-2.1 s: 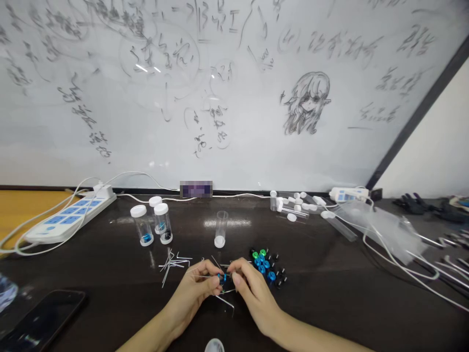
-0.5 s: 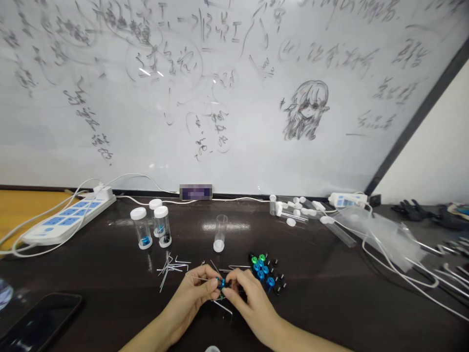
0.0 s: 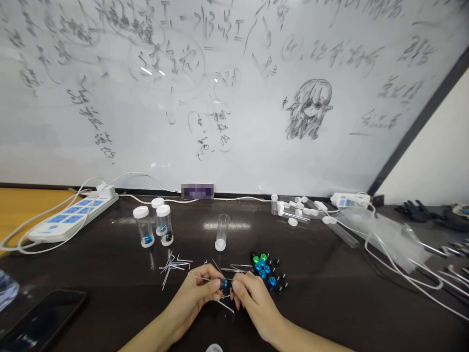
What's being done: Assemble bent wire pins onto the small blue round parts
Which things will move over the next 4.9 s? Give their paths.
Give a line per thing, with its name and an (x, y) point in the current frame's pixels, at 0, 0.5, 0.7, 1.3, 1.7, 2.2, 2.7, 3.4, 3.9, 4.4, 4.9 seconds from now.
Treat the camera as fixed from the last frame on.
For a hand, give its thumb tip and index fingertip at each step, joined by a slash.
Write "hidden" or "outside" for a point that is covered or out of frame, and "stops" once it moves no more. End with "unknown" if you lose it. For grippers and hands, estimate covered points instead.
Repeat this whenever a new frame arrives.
right hand: (231, 280)/(233, 301) (227, 287)/(234, 303) (229, 284)/(230, 291) (229, 284)/(231, 297) (229, 282)/(232, 302) (230, 284)/(232, 297) (231, 281)/(233, 297) (229, 287)/(228, 283) (229, 286)/(228, 285) (229, 282)/(230, 291) (229, 285)/(229, 286)

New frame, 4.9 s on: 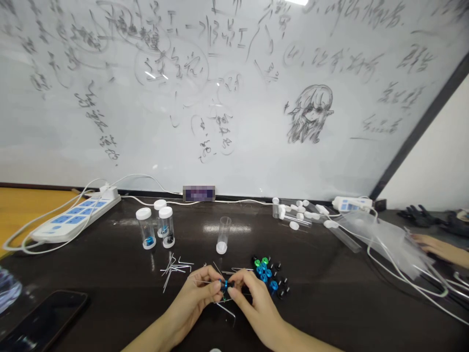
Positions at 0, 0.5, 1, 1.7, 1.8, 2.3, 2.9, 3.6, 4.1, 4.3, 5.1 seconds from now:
right hand: (231, 288)/(230, 289) (231, 289)/(229, 280) (229, 290)/(228, 286) (231, 286)/(230, 280) (231, 286)/(229, 286) (232, 283)/(235, 301) (232, 286)/(231, 285) (229, 291)/(229, 289) (234, 281)/(233, 296) (236, 280)/(235, 306) (232, 287)/(233, 296)

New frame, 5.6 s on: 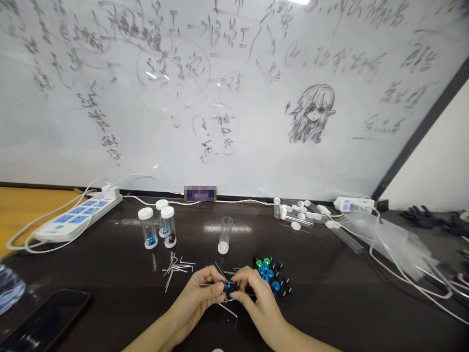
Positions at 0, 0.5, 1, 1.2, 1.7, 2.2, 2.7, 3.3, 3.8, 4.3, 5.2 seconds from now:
right hand: (234, 291)/(232, 285) (235, 282)/(238, 303) (234, 284)/(239, 304) (232, 288)/(233, 289) (234, 287)/(233, 288) (234, 290)/(234, 291) (234, 287)/(236, 298) (232, 291)/(235, 295) (233, 292)/(235, 294) (232, 289)/(235, 296) (232, 289)/(234, 290)

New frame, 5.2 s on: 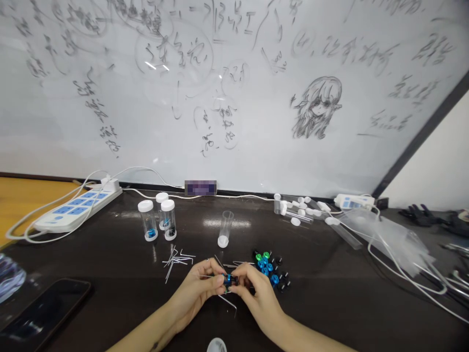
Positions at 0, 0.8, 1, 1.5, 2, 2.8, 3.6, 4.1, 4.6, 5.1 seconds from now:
right hand: (231, 282)/(233, 284) (234, 280)/(235, 294) (234, 284)/(233, 284) (233, 283)/(233, 290) (233, 284)/(232, 289) (234, 283)/(233, 283) (233, 279)/(239, 300) (235, 279)/(239, 299) (232, 282)/(237, 296) (233, 280)/(235, 296)

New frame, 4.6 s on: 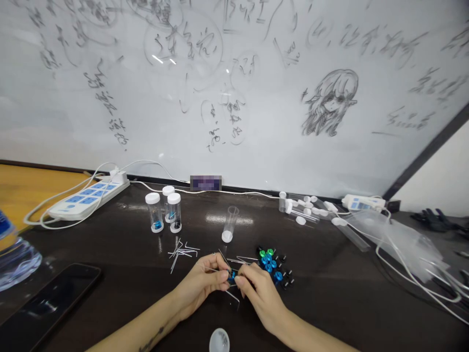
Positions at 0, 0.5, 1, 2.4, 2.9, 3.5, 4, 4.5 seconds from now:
right hand: (236, 276)/(240, 290) (237, 274)/(239, 289) (235, 275)/(236, 285) (238, 279)/(239, 282) (236, 278)/(239, 281) (237, 275)/(241, 291) (239, 272)/(239, 279) (239, 272)/(237, 276)

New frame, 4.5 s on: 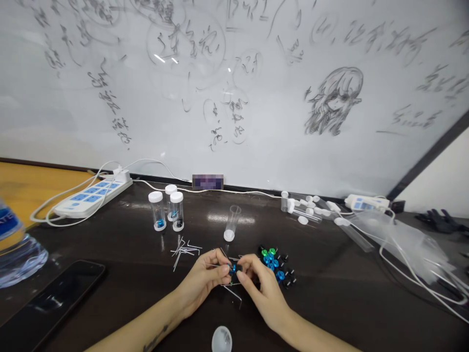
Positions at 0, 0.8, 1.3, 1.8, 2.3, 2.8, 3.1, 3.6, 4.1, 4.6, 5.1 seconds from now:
right hand: (241, 271)/(240, 275) (240, 272)/(243, 290) (238, 276)/(240, 277) (239, 273)/(240, 281) (239, 276)/(239, 275) (240, 272)/(239, 267) (241, 269)/(243, 280) (241, 267)/(243, 292) (241, 273)/(238, 273) (239, 275)/(239, 275) (239, 273)/(242, 284)

